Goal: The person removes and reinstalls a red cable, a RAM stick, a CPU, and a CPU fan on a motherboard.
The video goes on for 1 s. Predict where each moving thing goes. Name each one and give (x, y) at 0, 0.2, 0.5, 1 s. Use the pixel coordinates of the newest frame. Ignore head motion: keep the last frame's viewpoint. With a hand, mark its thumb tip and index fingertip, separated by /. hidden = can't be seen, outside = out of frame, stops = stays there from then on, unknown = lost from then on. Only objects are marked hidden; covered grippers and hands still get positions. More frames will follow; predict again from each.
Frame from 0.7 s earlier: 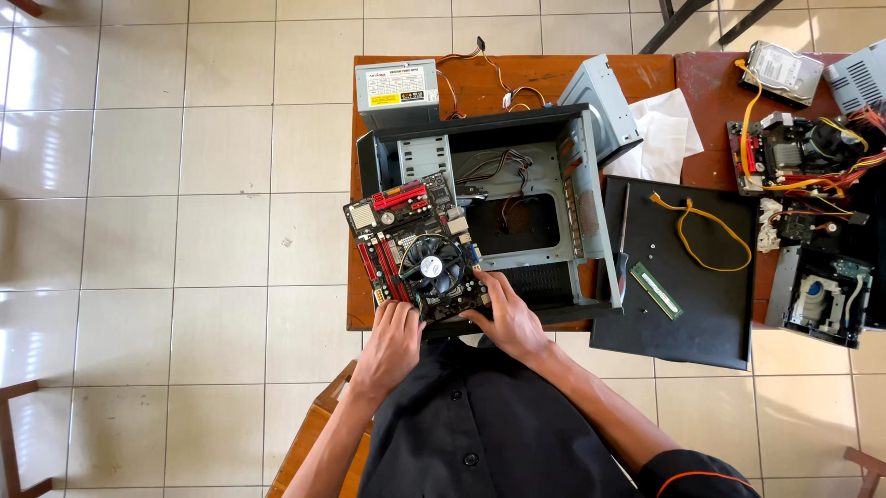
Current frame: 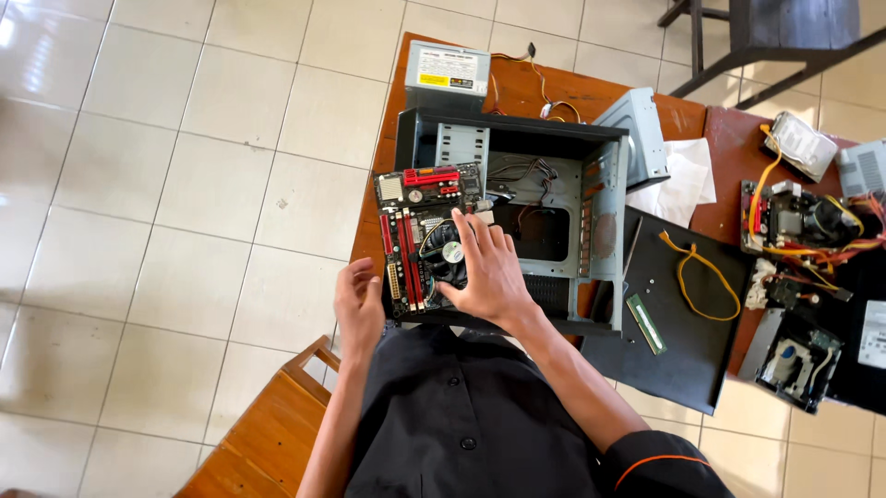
black CPU cooling fan: (451, 252) (448, 257) (460, 280) (451, 293)
left hand: (375, 281)/(370, 260) (388, 281)/(379, 263) (385, 286)/(381, 260) (446, 348)/(451, 238)
right hand: (441, 287)/(454, 210) (438, 285)/(449, 209) (442, 297)/(471, 237) (430, 306)/(440, 255)

